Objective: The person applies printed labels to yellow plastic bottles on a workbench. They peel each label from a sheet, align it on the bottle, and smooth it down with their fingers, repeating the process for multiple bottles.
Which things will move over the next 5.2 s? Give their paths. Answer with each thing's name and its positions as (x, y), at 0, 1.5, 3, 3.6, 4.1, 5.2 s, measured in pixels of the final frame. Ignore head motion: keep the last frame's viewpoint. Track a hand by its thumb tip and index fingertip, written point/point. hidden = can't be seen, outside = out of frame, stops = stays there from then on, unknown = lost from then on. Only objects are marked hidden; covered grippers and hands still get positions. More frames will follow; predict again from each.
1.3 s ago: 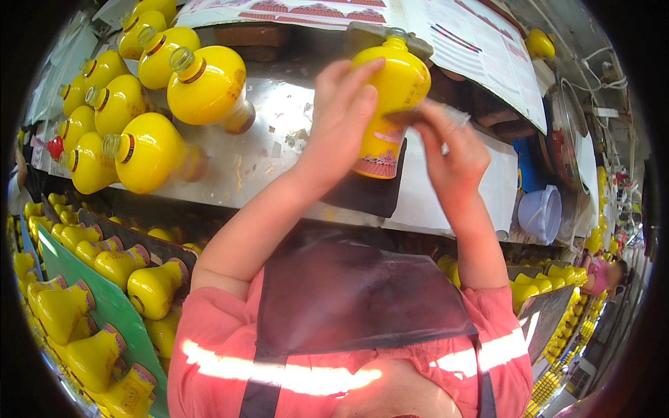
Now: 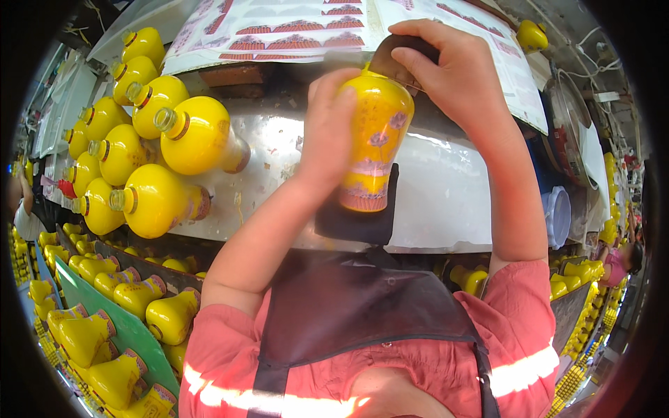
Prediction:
flat brown scraper: (397, 57) (417, 146) (378, 83) (371, 165) (363, 177) (397, 90)
left hand: (352, 91)/(350, 73) (362, 142)/(338, 85) (392, 164)/(335, 89) (342, 106)/(335, 84) (319, 93)/(342, 78) (380, 135)/(333, 83)
right hand: (401, 48)/(396, 27) (416, 159)/(425, 145) (378, 73)/(368, 54) (394, 180)/(381, 178) (373, 187)/(357, 180) (405, 84)/(403, 65)

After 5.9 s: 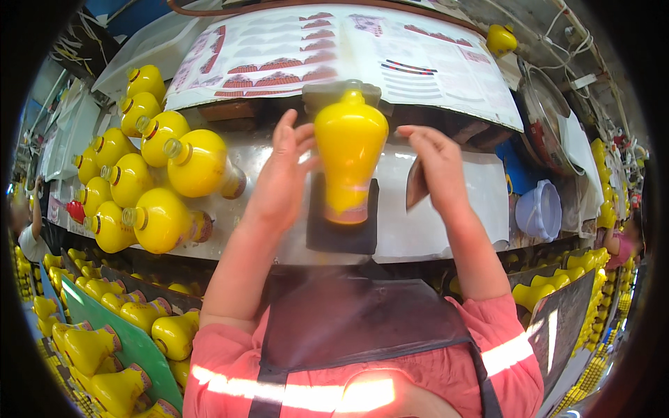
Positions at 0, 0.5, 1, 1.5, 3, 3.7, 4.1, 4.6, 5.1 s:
flat brown scraper: (416, 184) (386, 208) (397, 225) (392, 225) (399, 201) (389, 215) (383, 218) stops
left hand: (280, 121)/(298, 113) (311, 132)/(310, 117) (312, 136)/(337, 127) (309, 136)/(334, 129) (287, 139)/(312, 127) (315, 134)/(340, 129) (354, 160)/(306, 116) (351, 162)/(308, 117) (353, 168)/(310, 123)
right hand: (411, 137)/(400, 133) (369, 166)/(358, 148) (393, 183)/(373, 150) (389, 176)/(374, 147) (392, 147)/(375, 142) (381, 169)/(394, 128) (363, 180)/(386, 130) (358, 180)/(385, 127) (358, 183)/(386, 127)

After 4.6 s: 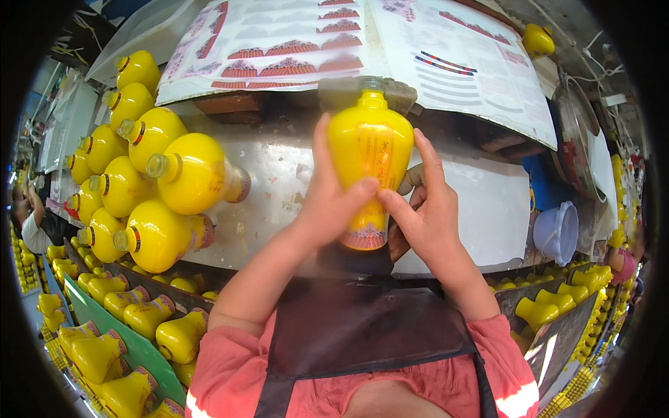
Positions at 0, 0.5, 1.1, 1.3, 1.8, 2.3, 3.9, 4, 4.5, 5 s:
flat brown scraper: (398, 238) (401, 239) (414, 221) (415, 218) (415, 217) (416, 216) (422, 221) (422, 223) (428, 216) (418, 203)
left hand: (374, 176)/(324, 115) (376, 184)/(326, 121) (377, 186)/(323, 120) (376, 184)/(323, 122) (377, 187)/(322, 122) (376, 187)/(320, 122) (353, 163)/(329, 112) (348, 158)/(330, 112) (346, 150)/(339, 111) (334, 143)/(337, 110)
right hand: (380, 195)/(415, 134) (379, 199)/(416, 134) (400, 176)/(400, 129) (400, 172)/(396, 129) (398, 173)/(393, 130) (397, 176)/(389, 131) (405, 166)/(405, 117) (406, 167)/(409, 116) (407, 170)/(408, 125) (404, 167)/(398, 125)

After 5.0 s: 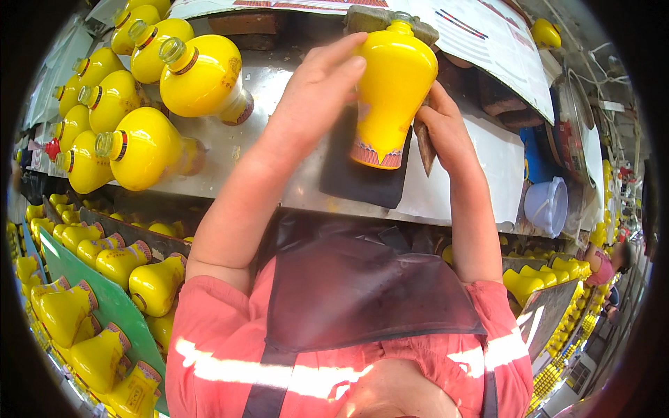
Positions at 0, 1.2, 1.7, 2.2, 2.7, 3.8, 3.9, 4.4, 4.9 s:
flat brown scraper: (424, 144) (422, 173) (427, 172) (427, 172) (428, 172) (422, 164) (423, 164) (421, 154) (413, 134)
left hand: (359, 60)/(360, 37) (360, 68)/(364, 46) (368, 69)/(365, 45) (369, 72)/(362, 47) (366, 74)/(355, 45) (386, 42)/(384, 31) (388, 44)/(385, 32) (379, 41)/(375, 28) (380, 48)/(377, 35)
right hand: (414, 106)/(410, 69) (399, 125)/(399, 95) (403, 130)/(398, 97) (403, 129)/(398, 96) (405, 127)/(398, 98) (405, 110)/(428, 64) (404, 110)/(428, 64) (408, 101)/(439, 54) (392, 72)/(416, 43)

